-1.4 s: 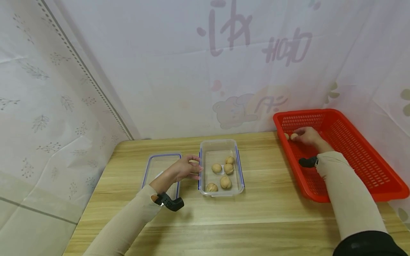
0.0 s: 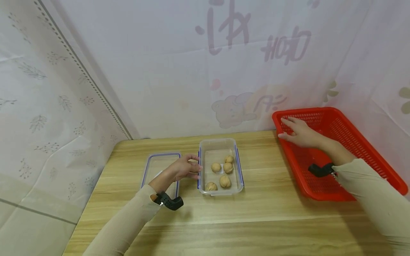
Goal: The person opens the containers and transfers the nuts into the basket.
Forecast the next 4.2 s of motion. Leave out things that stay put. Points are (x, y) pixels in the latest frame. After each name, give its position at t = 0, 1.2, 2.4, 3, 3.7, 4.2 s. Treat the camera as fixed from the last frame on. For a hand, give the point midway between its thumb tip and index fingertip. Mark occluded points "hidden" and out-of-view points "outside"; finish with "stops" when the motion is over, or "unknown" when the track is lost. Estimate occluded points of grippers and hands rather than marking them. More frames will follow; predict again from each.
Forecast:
walnut: (216, 167) (216, 167) (215, 167) (212, 165) (216, 150) (232, 134)
right hand: (276, 128) (221, 147) (208, 167) (205, 166) (209, 151) (225, 135)

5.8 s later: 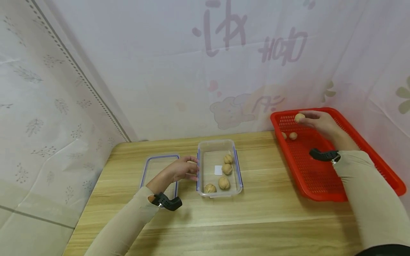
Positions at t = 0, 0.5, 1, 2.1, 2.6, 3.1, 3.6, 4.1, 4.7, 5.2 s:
walnut: (299, 118) (302, 126) (303, 133) stops
right hand: (295, 115) (299, 124) (300, 132) (300, 130) (300, 123) (298, 123) (292, 124) (278, 129) (258, 135) (239, 143)

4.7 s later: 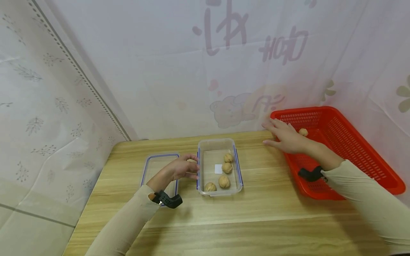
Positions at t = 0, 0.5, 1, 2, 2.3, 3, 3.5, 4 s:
right hand: (259, 134) (239, 142) (222, 151) (205, 172) (203, 179) (204, 190) stops

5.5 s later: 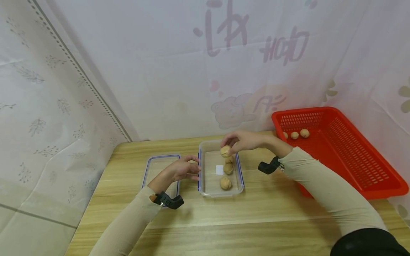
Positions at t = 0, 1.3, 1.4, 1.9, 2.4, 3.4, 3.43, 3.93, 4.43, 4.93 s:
walnut: (226, 151) (283, 114) (288, 112) (306, 114) (314, 123) (318, 133) stops
right hand: (220, 152) (279, 113) (284, 111) (302, 111) (311, 119) (317, 132) stops

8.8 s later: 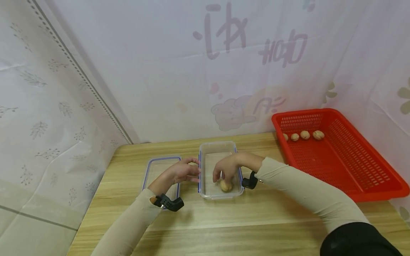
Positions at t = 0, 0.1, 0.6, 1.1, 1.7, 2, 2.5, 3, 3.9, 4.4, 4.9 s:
walnut: (226, 186) (226, 186) (225, 188) (225, 188) (222, 186) (219, 180) (218, 166) (226, 156) (257, 139) (278, 131) (293, 129)
right hand: (217, 185) (217, 186) (219, 190) (221, 192) (217, 189) (213, 183) (211, 168) (219, 157) (251, 138) (273, 129) (289, 127)

